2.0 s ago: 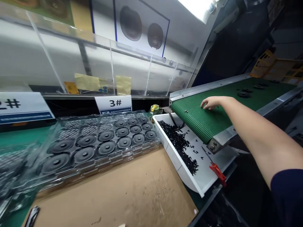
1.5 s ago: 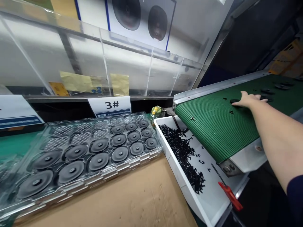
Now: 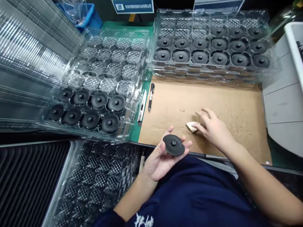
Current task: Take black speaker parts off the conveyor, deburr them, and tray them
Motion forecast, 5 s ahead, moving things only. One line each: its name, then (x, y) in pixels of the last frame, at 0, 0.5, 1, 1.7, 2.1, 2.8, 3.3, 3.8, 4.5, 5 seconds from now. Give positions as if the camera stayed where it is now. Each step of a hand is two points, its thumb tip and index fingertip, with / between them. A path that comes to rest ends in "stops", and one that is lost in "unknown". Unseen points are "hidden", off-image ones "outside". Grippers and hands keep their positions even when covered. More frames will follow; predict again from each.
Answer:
black oval speaker part: (173, 145) (171, 132) (178, 129) (208, 120) (209, 130) (210, 134) (211, 138) (206, 145) (196, 127) (202, 134)
white wedge sponge: (192, 126) (199, 131) (178, 118) (215, 147) (229, 122) (220, 123) (216, 123) (202, 124) (210, 118) (202, 116)
left hand: (165, 142)/(173, 130) (168, 134)/(167, 120) (187, 131)/(180, 116) (209, 123)/(201, 106) (217, 131)/(209, 113) unknown
right hand: (194, 126)/(192, 117) (196, 131)/(192, 127) (191, 132)/(180, 126) (218, 148)/(211, 140) (241, 132)/(236, 119) (241, 138)/(217, 133) (217, 124)/(208, 120) (228, 132)/(218, 122) (215, 122)/(208, 116) (225, 126)/(214, 116)

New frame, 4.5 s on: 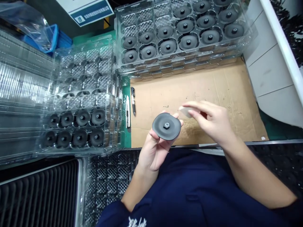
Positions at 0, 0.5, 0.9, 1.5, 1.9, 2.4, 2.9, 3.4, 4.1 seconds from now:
black oval speaker part: (167, 126) (172, 132) (167, 130) (162, 127) (168, 126) (176, 129) (174, 136) (162, 133) (167, 130)
white wedge sponge: (186, 111) (163, 116) (175, 128) (206, 121) (169, 138) (177, 127) (182, 120) (186, 114) (167, 125)
left hand: (155, 128)/(166, 115) (160, 131)/(168, 118) (173, 146)/(160, 115) (161, 141)/(156, 111) (169, 130)/(164, 113) (170, 131)/(170, 115) (168, 132)/(173, 128) (150, 138)/(166, 118) (166, 133)/(166, 115)
right hand: (190, 114)/(183, 110) (186, 121)/(173, 113) (185, 137)/(175, 121) (209, 122)/(203, 113) (175, 145)/(162, 137) (190, 126)/(178, 124) (175, 123)/(163, 126) (186, 120)/(180, 113) (183, 128)/(171, 120)

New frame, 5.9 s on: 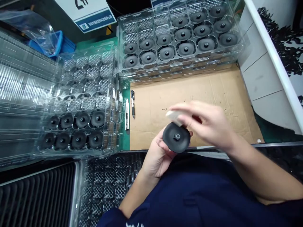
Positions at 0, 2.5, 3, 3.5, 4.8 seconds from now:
black oval speaker part: (177, 137) (171, 151) (173, 142) (171, 146) (156, 131)
white wedge sponge: (175, 116) hidden (187, 123) hidden (183, 125)
left hand: (169, 141)/(177, 125) (174, 140)/(172, 134) (165, 139)/(177, 127) (168, 139)/(174, 134) (148, 135)/(150, 119)
right hand: (182, 121)/(171, 114) (172, 134)/(160, 133) (190, 122)/(185, 121) (170, 133)/(161, 133) (183, 125)/(176, 121)

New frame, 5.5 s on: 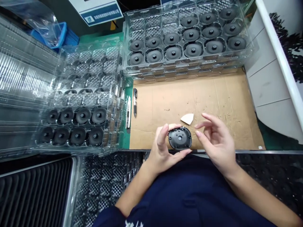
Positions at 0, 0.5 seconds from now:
black oval speaker part: (180, 138) (187, 151)
left hand: (187, 153)/(167, 127) (192, 158)/(192, 140)
right hand: (198, 133)/(203, 114) (195, 153)/(184, 129)

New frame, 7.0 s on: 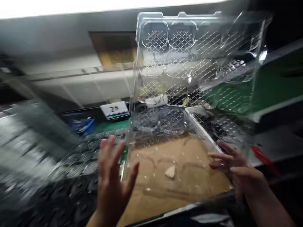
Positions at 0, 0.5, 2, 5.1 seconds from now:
empty clear plastic tray: (192, 107) outside outside (247, 204)
left hand: (137, 163)/(122, 143) (270, 179)/(253, 160) (261, 205)/(262, 212) (179, 171)/(170, 152)

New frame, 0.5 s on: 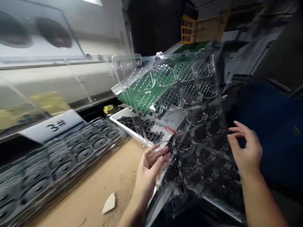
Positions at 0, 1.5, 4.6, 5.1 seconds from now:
empty clear plastic tray: (180, 126) (211, 165) (174, 174) (174, 174)
left hand: (163, 157)/(157, 147) (177, 170)/(180, 173) (103, 216)/(82, 202) outside
right hand: (225, 135)/(233, 121) (217, 170)/(217, 167) unknown

